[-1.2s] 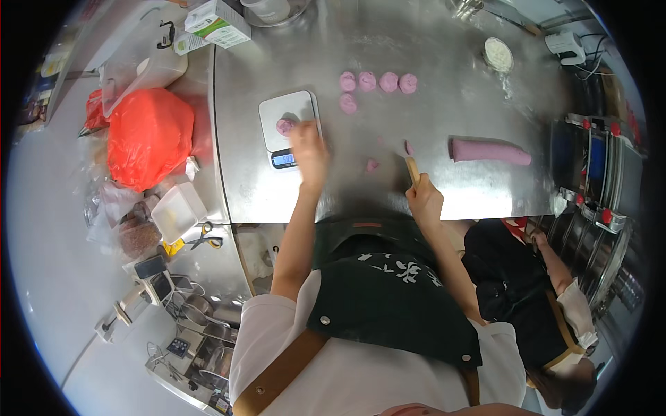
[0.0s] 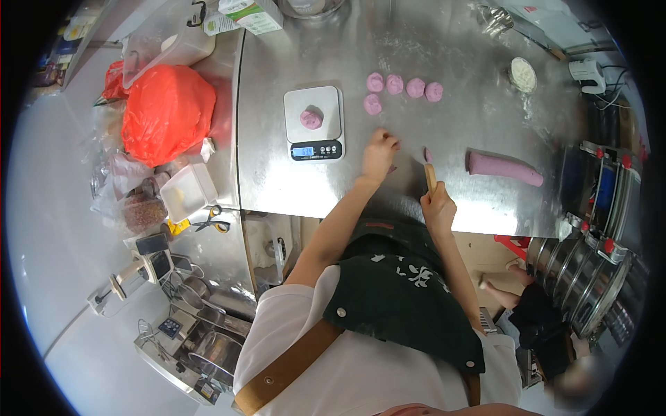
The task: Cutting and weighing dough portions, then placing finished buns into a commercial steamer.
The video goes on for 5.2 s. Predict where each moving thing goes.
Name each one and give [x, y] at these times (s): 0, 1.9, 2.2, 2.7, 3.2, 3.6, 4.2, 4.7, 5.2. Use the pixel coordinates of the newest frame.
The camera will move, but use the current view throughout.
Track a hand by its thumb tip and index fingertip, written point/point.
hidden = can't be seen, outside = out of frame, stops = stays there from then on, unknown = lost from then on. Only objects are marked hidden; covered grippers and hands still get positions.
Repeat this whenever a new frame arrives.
dough scraper with wooden handle: [429, 178] [474, 171] [489, 172] [458, 181] [504, 222] [510, 227] [472, 209] [451, 208] [445, 205]
purple dough log: [505, 167] [505, 167] [505, 167] [505, 167] [507, 172] [517, 180] [463, 184] stops
left hand: [395, 147]/[396, 142] [500, 146]/[503, 131] [466, 174]/[472, 153] [317, 123]/[301, 110] [481, 181]/[491, 157] [502, 191]/[506, 180] [396, 160]/[392, 149] [379, 141]/[379, 135] [322, 124]/[319, 121]
right hand: [430, 194]/[435, 192] [469, 176]/[479, 175] [485, 188]/[491, 188] [458, 196]/[465, 196] [505, 225]/[511, 226] [510, 232]/[517, 232] [472, 216]/[480, 216] [450, 218]/[459, 218] [444, 215]/[452, 216]

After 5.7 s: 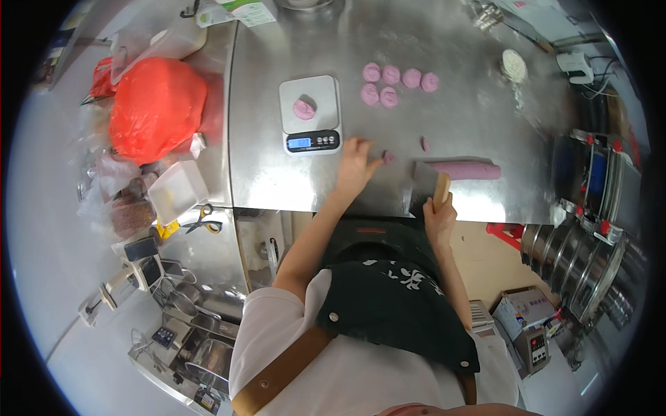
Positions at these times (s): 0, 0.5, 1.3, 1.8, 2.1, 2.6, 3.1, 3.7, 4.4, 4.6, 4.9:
dough scraper with wooden handle: [430, 189] [416, 183] [390, 165] [416, 171] [422, 175] [423, 172] [419, 172] [454, 183] [425, 184] [422, 179] [435, 180]
purple dough portion: [304, 108] [304, 108] [304, 108] [304, 108] [304, 108] [304, 108] [306, 111] [406, 104] stops
left hand: [371, 153]/[366, 145] [384, 161]/[385, 152] [381, 163]/[382, 156] [386, 159]/[385, 152] [308, 116]/[308, 113] [270, 115]/[269, 100] [312, 120]/[301, 94] [402, 110]/[411, 89] [458, 150]/[463, 135] [441, 144]/[442, 130] [415, 183]/[419, 161]
right hand: [429, 199]/[438, 199] [417, 195]/[425, 193] [394, 183]/[400, 180] [416, 186]/[424, 184] [420, 189]/[429, 186] [421, 186]/[429, 184] [419, 185]/[427, 183] [448, 196]/[456, 195] [423, 192]/[431, 191] [422, 189]/[430, 188] [434, 196]/[441, 194]

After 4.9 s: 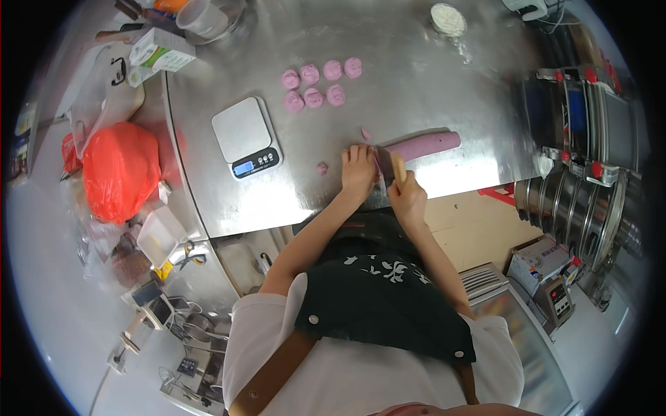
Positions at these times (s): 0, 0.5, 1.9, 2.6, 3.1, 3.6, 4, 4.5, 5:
dough scraper with wooden handle: [391, 166] [395, 170] [386, 161] [414, 169] [396, 169] [391, 153] [410, 163] [396, 166] [376, 156]
purple dough portion: hidden [242, 134] [241, 132] [358, 96] stops
purple dough portion: hidden hidden hidden hidden hidden hidden [367, 156] [243, 128] [244, 128]
left hand: [374, 173]/[371, 150] [258, 136]/[240, 127] [281, 142]/[256, 128] [362, 108]/[363, 86] [427, 131]/[426, 116] [386, 141]/[380, 125] [367, 165]/[360, 145] [275, 136]/[258, 125] [349, 148]/[347, 143]
right hand: [394, 183]/[401, 179] [397, 183]/[406, 180] [386, 172]/[395, 170] [412, 180]/[421, 178] [397, 178]/[402, 175] [398, 170]/[403, 170] [410, 177]/[418, 175] [394, 179]/[402, 175] [381, 171]/[387, 168]

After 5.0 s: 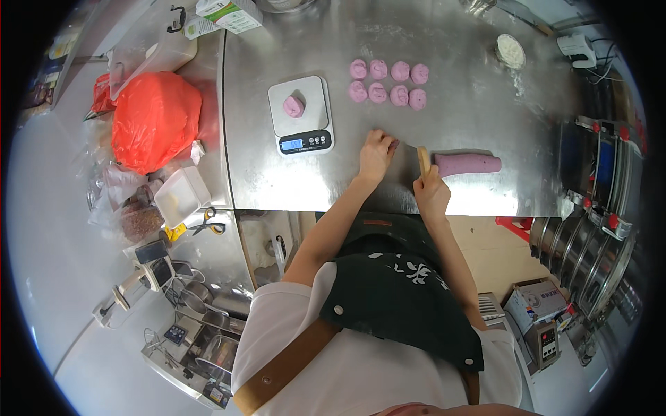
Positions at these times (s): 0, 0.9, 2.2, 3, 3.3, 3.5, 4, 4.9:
dough scraper with wooden handle: [420, 162] [425, 162] [442, 167] [445, 176] [431, 171] [422, 164] [420, 162] [414, 160]
purple dough portion: [295, 106] [332, 110] [360, 116] stops
left hand: [394, 148]/[394, 143] [335, 120]/[323, 100] [451, 141]/[448, 122] [301, 113]/[287, 102] [374, 145]/[371, 131] [390, 148]/[389, 141] [388, 150]/[387, 140] [359, 124]/[355, 116]
right hand: [422, 177]/[428, 176] [426, 177]/[434, 173] [442, 182]/[449, 183] [443, 188]/[451, 186] [433, 185]/[440, 183] [425, 179]/[432, 176] [420, 178]/[427, 175] [417, 175]/[424, 171]

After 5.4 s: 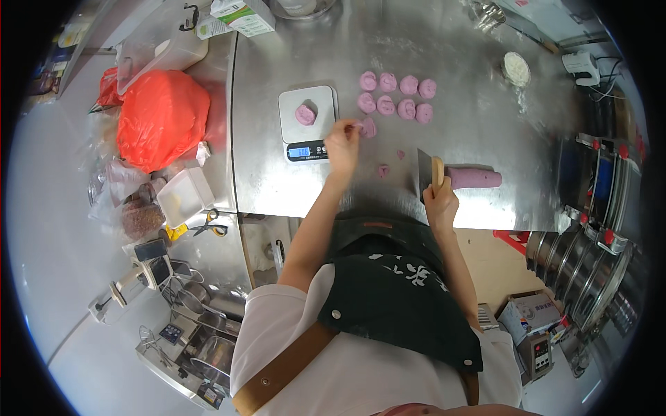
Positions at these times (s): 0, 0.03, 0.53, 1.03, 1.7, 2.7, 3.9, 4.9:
dough scraper with wooden handle: [431, 174] [431, 173] [434, 174] [433, 174] [431, 175] [402, 167] [427, 181] [459, 192]
purple dough portion: [305, 114] [305, 114] [305, 114] [305, 114] [306, 115] [304, 115] [307, 109] [442, 114]
left hand: [355, 128]/[350, 123] [347, 126]/[342, 121] [284, 125]/[273, 116] [258, 135]/[250, 128] [317, 123]/[302, 104] [387, 161]/[389, 157] [316, 117]/[307, 95] [497, 165]/[501, 147]
right hand: [431, 186]/[438, 185] [431, 187]/[439, 185] [433, 188]/[440, 186] [432, 189]/[440, 186] [431, 189]/[438, 187] [406, 184]/[412, 182] [428, 198]/[435, 194] [459, 197]/[464, 195]

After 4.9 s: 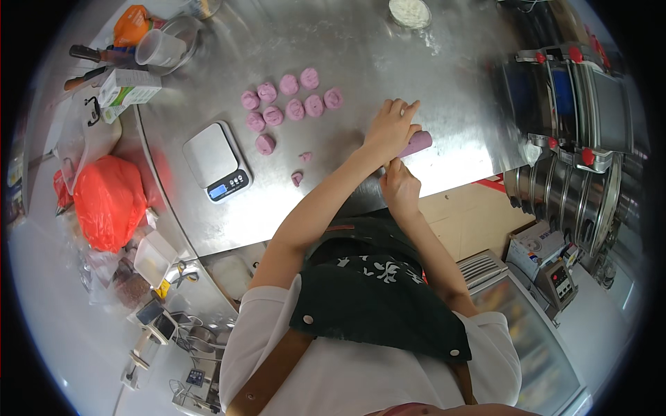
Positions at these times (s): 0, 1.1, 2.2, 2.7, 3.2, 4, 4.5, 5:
dough scraper with wooden handle: [385, 168] [433, 160] [451, 151] [451, 151] [451, 151] [453, 139] [457, 144] [459, 142]
purple dough portion: hidden hidden [237, 161] [209, 160] stops
left hand: [417, 126]/[416, 103] [388, 159]/[383, 135] [248, 160]/[238, 147] [223, 158]/[204, 146] [209, 171]/[176, 159] [241, 164]/[232, 158] [289, 156]/[286, 152] [201, 163]/[193, 157]
right hand: [388, 173]/[392, 170] [435, 170]/[443, 170] [401, 210]/[403, 204] [392, 207]/[392, 201] [387, 209]/[386, 203] [454, 143]/[467, 151] [465, 152]/[471, 159] [465, 153]/[473, 159]

